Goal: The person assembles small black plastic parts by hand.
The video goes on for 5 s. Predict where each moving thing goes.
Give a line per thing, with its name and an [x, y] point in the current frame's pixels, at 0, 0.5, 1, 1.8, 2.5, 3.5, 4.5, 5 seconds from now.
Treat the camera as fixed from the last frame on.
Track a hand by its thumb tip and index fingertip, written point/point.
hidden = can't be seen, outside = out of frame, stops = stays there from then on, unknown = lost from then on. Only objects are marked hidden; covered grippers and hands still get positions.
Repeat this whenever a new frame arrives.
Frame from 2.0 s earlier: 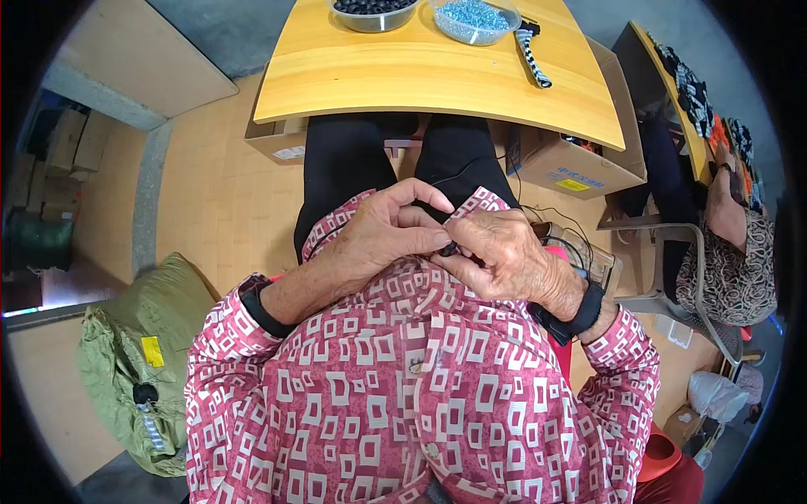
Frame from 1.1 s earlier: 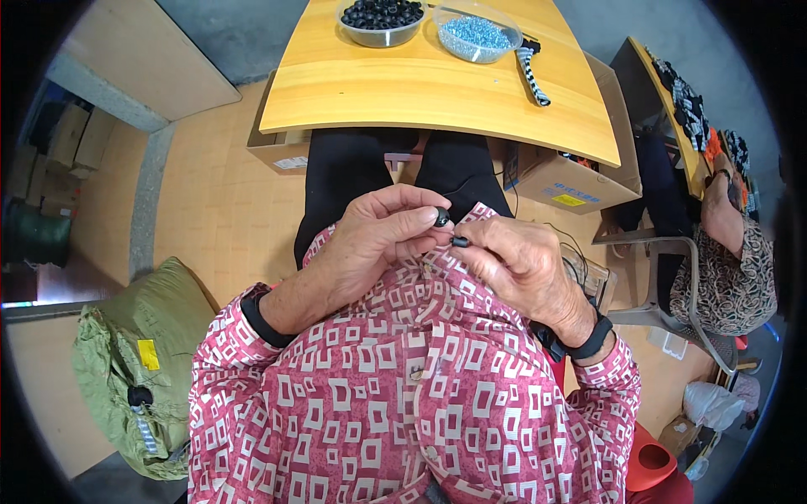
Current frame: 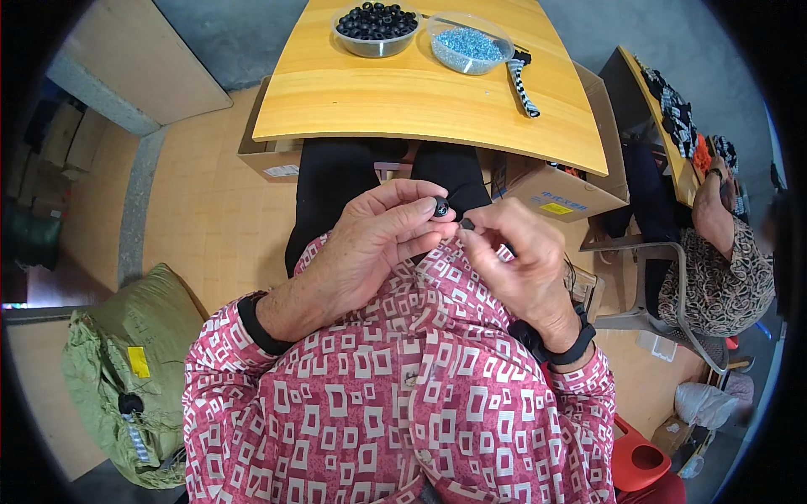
round black plastic bead shell: [439, 207] [435, 200] [442, 207] [424, 160] [424, 176] [435, 178] [463, 170] [460, 183]
small black plastic plug insert: [467, 224] [455, 218] [464, 188] [478, 144] hidden [493, 136] [471, 166] [465, 175]
left hand: [424, 201]/[439, 193] [419, 195]/[433, 185] [425, 202]/[439, 191] [410, 160]/[426, 151] [403, 168]/[420, 167] [419, 172]/[433, 171] [443, 164]/[457, 160] [446, 179]/[465, 184]
right hand: [471, 238]/[476, 223] [465, 230]/[461, 210] [468, 243]/[463, 219] [483, 155]/[487, 144] [479, 162]/[476, 148] [501, 142]/[497, 124] [473, 177]/[476, 158] [471, 188]/[467, 166]

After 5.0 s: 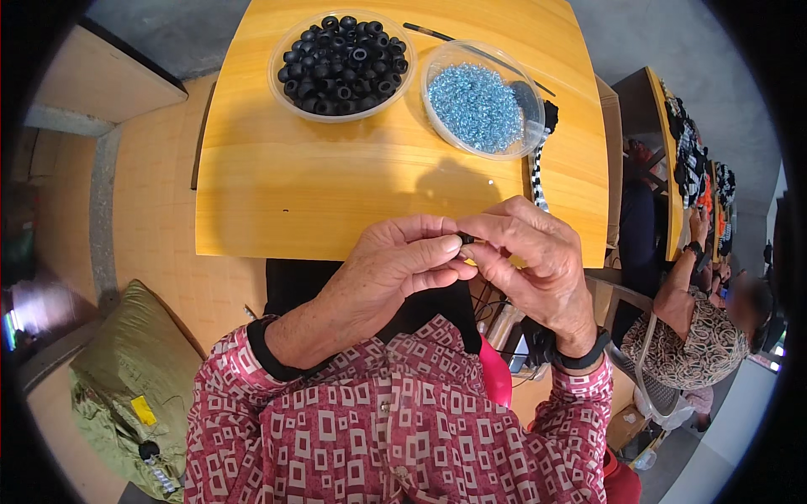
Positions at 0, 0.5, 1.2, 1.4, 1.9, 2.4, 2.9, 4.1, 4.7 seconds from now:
round black plastic bead shell: [462, 239] [457, 236] [461, 244] [460, 244] [462, 248] [463, 250] [464, 247] [461, 253] [458, 257]
small black plastic plug insert: [469, 239] [484, 231] [485, 248] [482, 247] [478, 251] [482, 251] [478, 250] hidden [472, 260]
left hand: [448, 236]/[466, 236] [443, 228]/[466, 224] [445, 239]/[464, 225] [446, 242]/[465, 226] [445, 247]/[460, 229] [445, 251]/[457, 227] stops
right hand: [473, 253]/[473, 234] [489, 249]/[492, 226] [488, 260]/[491, 245] [483, 258]/[487, 248] [483, 258]/[483, 256] [481, 262]/[486, 254] [473, 261]/[481, 249] [478, 272]/[477, 247] [479, 276]/[484, 258]

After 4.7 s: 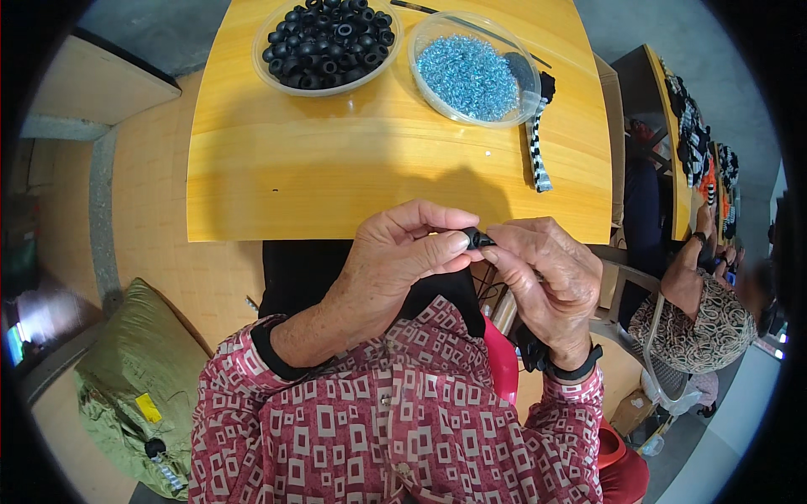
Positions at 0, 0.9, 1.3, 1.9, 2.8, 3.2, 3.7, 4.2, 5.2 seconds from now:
round black plastic bead shell: [470, 238] [459, 238] [458, 238] [458, 256] [459, 260] [449, 255] [452, 290] [436, 325] [421, 332]
small black plastic plug insert: [485, 241] [474, 243] [469, 244] [469, 262] [461, 261] [458, 260] hidden hidden hidden
left hand: [455, 238]/[467, 218] [450, 246]/[458, 225] [450, 250]/[451, 209] [447, 266]/[452, 238] [444, 269]/[449, 252] [440, 268]/[445, 238] [441, 285]/[436, 200] [432, 320]/[425, 238] [416, 327]/[419, 271]
right hand: [492, 258]/[497, 238] [486, 251]/[478, 234] [469, 261]/[473, 245] [474, 273]/[477, 259] [471, 269]/[476, 256] [461, 271]/[470, 264] [457, 311]/[448, 272] [436, 341]/[425, 296] [414, 340]/[429, 330]

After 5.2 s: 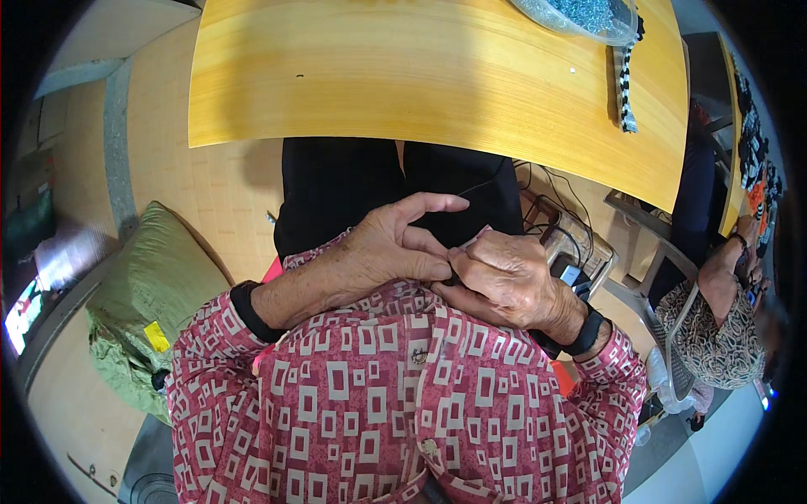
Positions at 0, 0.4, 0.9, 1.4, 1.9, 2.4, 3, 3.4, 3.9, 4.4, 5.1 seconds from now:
round black plastic bead shell: [451, 276] [452, 256] [448, 270] [478, 258] [493, 254] [492, 260] [491, 265] [488, 230] [480, 242] [472, 243] [485, 253]
small black plastic plug insert: hidden hidden hidden [476, 270] [490, 265] [489, 268] [487, 273] [492, 243] [485, 252] [473, 256] [483, 263]
left hand: [447, 271]/[457, 205] [444, 252]/[451, 200] [443, 262]/[456, 218] [466, 255]/[479, 213] [479, 250]/[492, 201] [479, 259]/[496, 201] [477, 254]/[495, 202] [475, 240]/[489, 208] [465, 249]/[475, 228] [464, 242]/[471, 210] [471, 236]/[479, 211]
right hand: [442, 284]/[462, 276] [443, 272]/[452, 240] [439, 283]/[456, 267] [463, 288]/[472, 240] [477, 276]/[488, 230] [477, 278]/[489, 234] [475, 275]/[489, 237] [486, 249]/[505, 234] [478, 260]/[494, 251] [471, 261]/[482, 230] [474, 266]/[491, 241]

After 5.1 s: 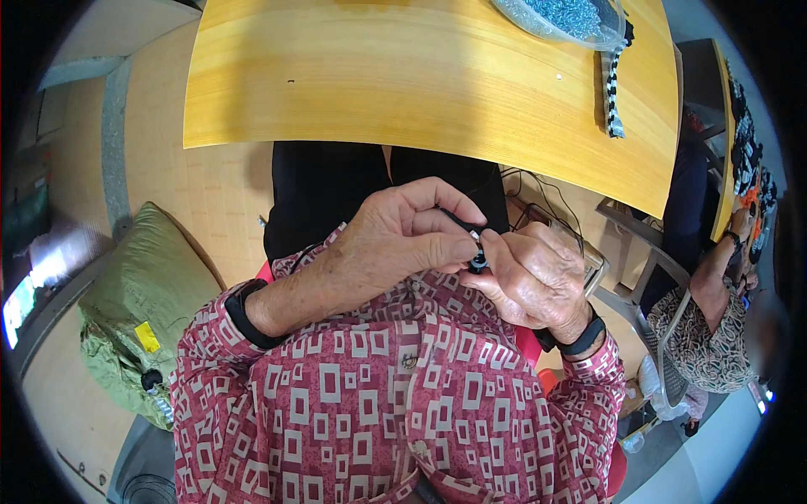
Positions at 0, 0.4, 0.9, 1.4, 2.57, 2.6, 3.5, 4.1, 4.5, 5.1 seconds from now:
round black plastic bead shell: [478, 258] [468, 236] [475, 246] [459, 244] [473, 230] [474, 229] [488, 228] [489, 232] [485, 233] [466, 246]
small black plastic plug insert: [477, 268] [474, 264] [471, 258] [468, 252] [488, 238] [489, 238] [500, 237] [502, 239] [495, 242] [472, 258]
left hand: [465, 241]/[473, 217] [457, 243]/[463, 217] [463, 263]/[465, 241] [450, 259]/[461, 230] [461, 244]/[471, 211] [462, 243]/[472, 212] [477, 226]/[490, 206] [480, 239]/[491, 217] [474, 240]/[484, 217] [459, 253]/[469, 231]
right hand: [467, 271]/[485, 246] [468, 254]/[485, 237] [470, 261]/[481, 255] [463, 266]/[475, 244] [488, 253]/[493, 232] [488, 253]/[494, 232] [497, 250]/[507, 230] [492, 252]/[511, 232] [485, 254]/[503, 240] [471, 273]/[478, 251]

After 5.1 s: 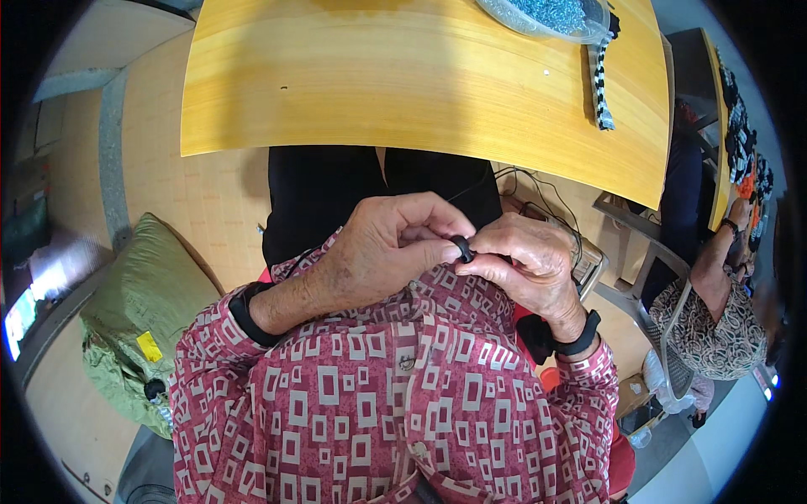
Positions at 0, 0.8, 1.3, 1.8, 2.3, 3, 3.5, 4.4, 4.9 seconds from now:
round black plastic bead shell: [460, 246] [444, 269] [445, 262] [446, 274] [452, 264] [460, 232] [469, 240] [466, 236] [465, 234]
small black plastic plug insert: [467, 257] hidden hidden hidden [449, 274] [472, 239] [483, 244] hidden hidden
left hand: [453, 252]/[462, 230] [437, 268]/[456, 189] [438, 262]/[444, 176] [440, 272]/[453, 190] [444, 258]/[457, 193] [449, 248]/[464, 220] [456, 253]/[471, 225] [462, 262]/[476, 187] [454, 240]/[467, 220]
right hand: [466, 272]/[472, 250] [448, 291]/[443, 257] [444, 282]/[443, 250] [446, 287]/[454, 259] [442, 285]/[453, 247] [467, 256]/[478, 240] [475, 257]/[490, 246] [461, 273]/[474, 238] [473, 253]/[482, 240]

